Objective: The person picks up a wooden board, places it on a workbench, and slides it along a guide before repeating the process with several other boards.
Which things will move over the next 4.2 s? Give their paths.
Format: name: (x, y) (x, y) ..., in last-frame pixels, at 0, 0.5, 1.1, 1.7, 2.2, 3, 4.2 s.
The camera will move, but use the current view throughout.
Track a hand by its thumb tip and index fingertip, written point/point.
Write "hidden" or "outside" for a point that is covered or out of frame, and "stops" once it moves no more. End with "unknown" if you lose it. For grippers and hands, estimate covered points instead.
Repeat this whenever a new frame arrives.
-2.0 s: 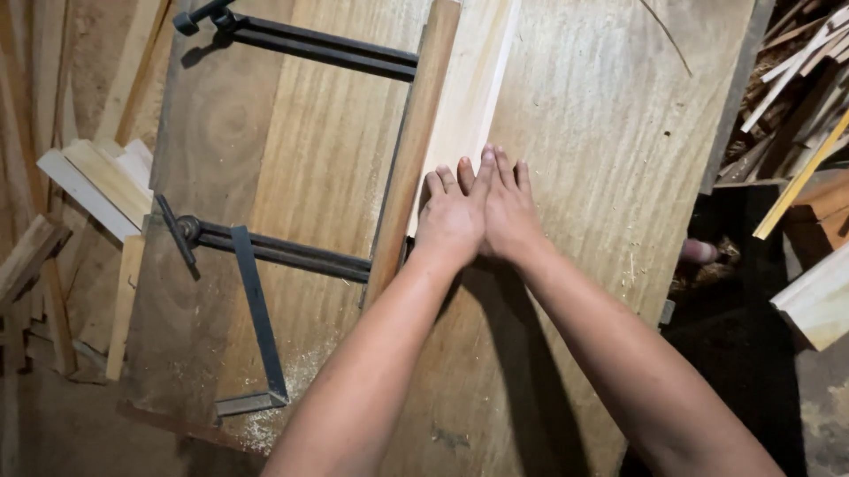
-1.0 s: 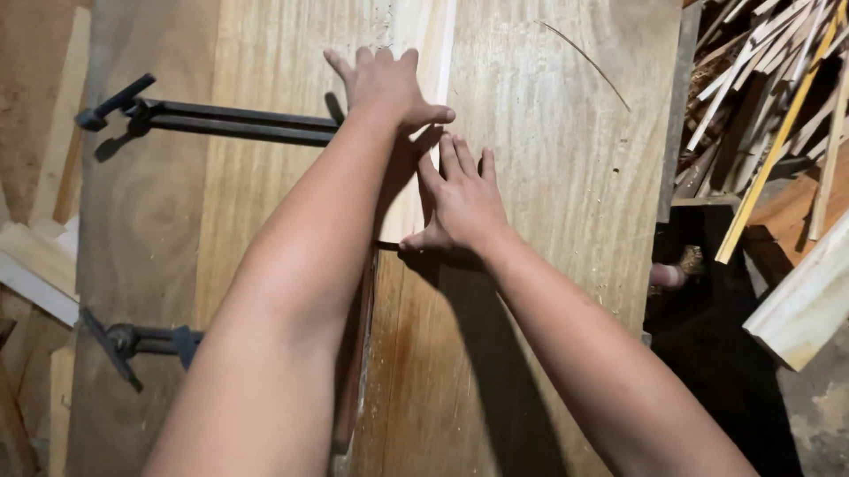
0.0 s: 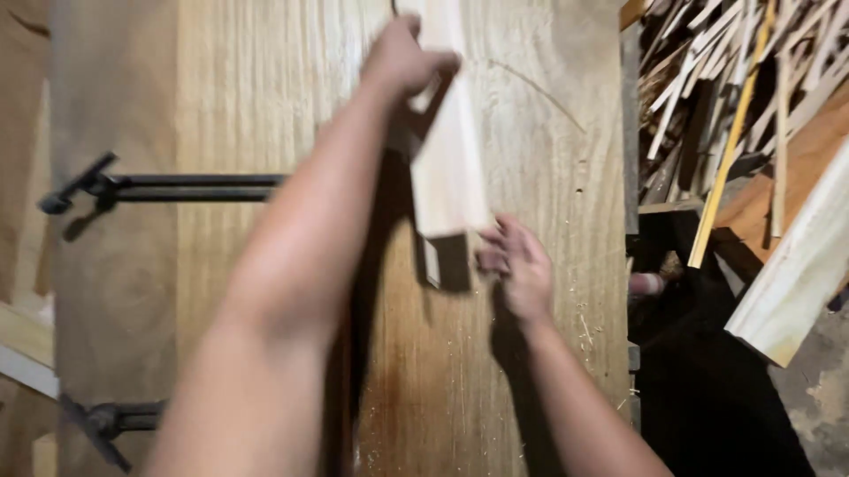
pale wooden board: (438, 73) (510, 238) (491, 424) outside outside outside hidden
left hand: (455, 68)/(417, 30) (516, 353)/(529, 336) outside outside outside outside outside
right hand: (512, 230)/(497, 219) (580, 463)/(559, 440) outside outside/(493, 464) outside/(457, 473) (467, 453)/(474, 438) outside

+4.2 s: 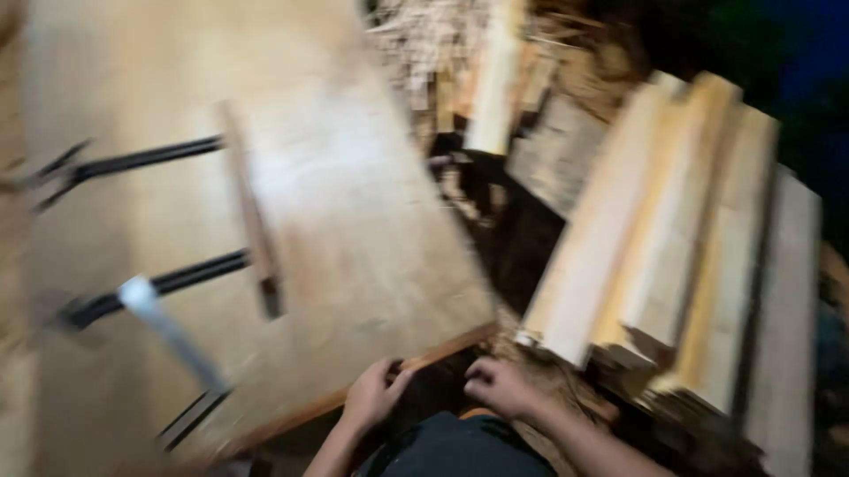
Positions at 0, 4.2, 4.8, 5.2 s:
pale wooden board: hidden (300, 390) (286, 355) (280, 335)
right hand: (468, 387)/(469, 377) (265, 315)/(271, 283) (256, 287)/(263, 257) (253, 275)/(258, 247)

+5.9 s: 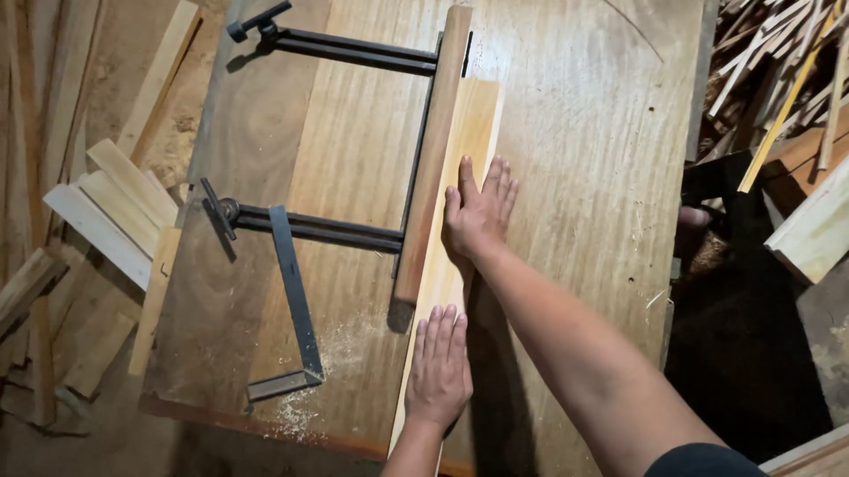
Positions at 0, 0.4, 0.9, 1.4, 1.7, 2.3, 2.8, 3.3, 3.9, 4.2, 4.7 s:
pale wooden board: (446, 278) (450, 248) (457, 217) (463, 182) (465, 159) (473, 129) (479, 103) (483, 110) (481, 112) (485, 98) (491, 68)
left hand: (461, 352)/(458, 315) (466, 321)/(460, 286) (473, 281)/(471, 248) (478, 250)/(476, 217) (476, 233)/(477, 202) (487, 175)/(491, 146) (494, 141)/(500, 116) (493, 190)/(492, 164) (459, 313)/(464, 268) (463, 284)/(471, 239) (475, 242)/(480, 195)
right hand: (451, 192)/(468, 158) (456, 165)/(473, 134) (464, 132)/(481, 102) (472, 109)/(486, 83) (499, 190)/(505, 170) (423, 313)/(454, 265) (432, 268)/(466, 222) (443, 231)/(467, 189) (454, 180)/(467, 145) (459, 158)/(473, 126) (469, 119)/(480, 89)

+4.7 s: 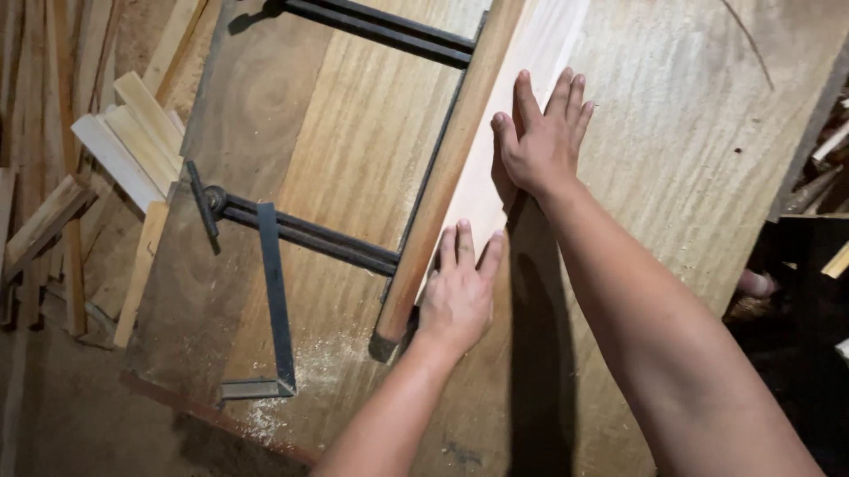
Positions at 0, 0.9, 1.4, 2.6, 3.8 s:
pale wooden board: (541, 53) (538, 59) (553, 27) outside (606, 247)
left hand: (479, 285)/(494, 230) (502, 256)/(522, 177) (523, 201)/(538, 136) outside (560, 361)/(541, 338)
right hand: (500, 117)/(525, 73) (483, 280)/(487, 222) (497, 240)/(506, 183) (531, 120)/(560, 57) (608, 448)/(607, 430)

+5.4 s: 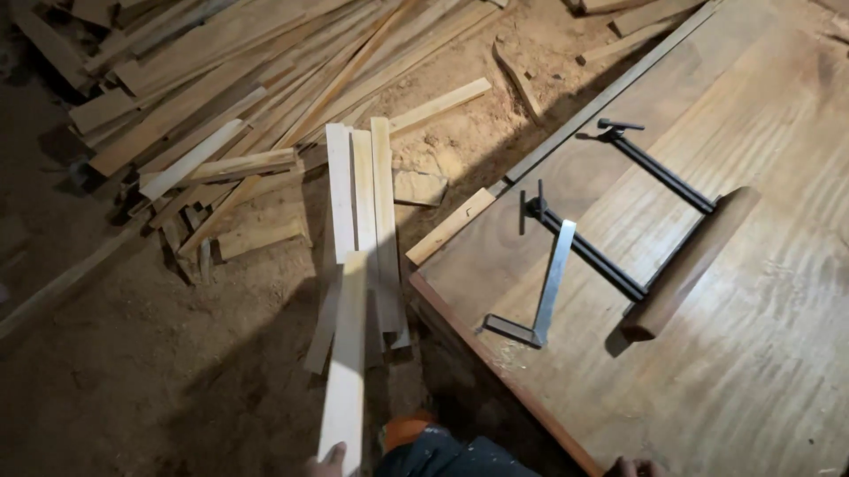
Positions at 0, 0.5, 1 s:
pale wooden board: (346, 378) (340, 246) (340, 246)
left hand: (348, 433)/(319, 456) (313, 314)/(296, 325) (477, 421)/(466, 410)

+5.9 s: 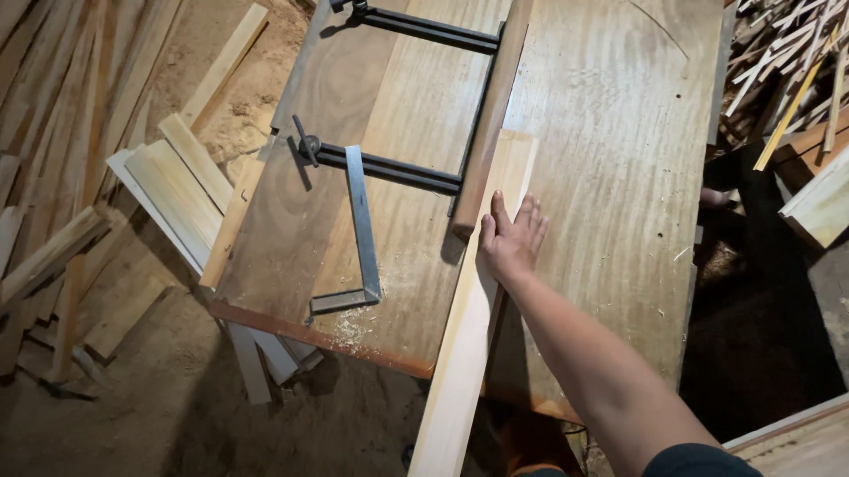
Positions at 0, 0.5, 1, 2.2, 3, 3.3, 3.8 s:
pale wooden board: (474, 311) (476, 286) (478, 264) (489, 199) (496, 169) (501, 152) (507, 132)
right hand: (485, 218)/(496, 192) (487, 200)/(490, 178) (489, 181)/(492, 161) (497, 133)/(499, 116) (506, 103)/(508, 88) (510, 87)/(514, 74) (514, 71)/(522, 62)

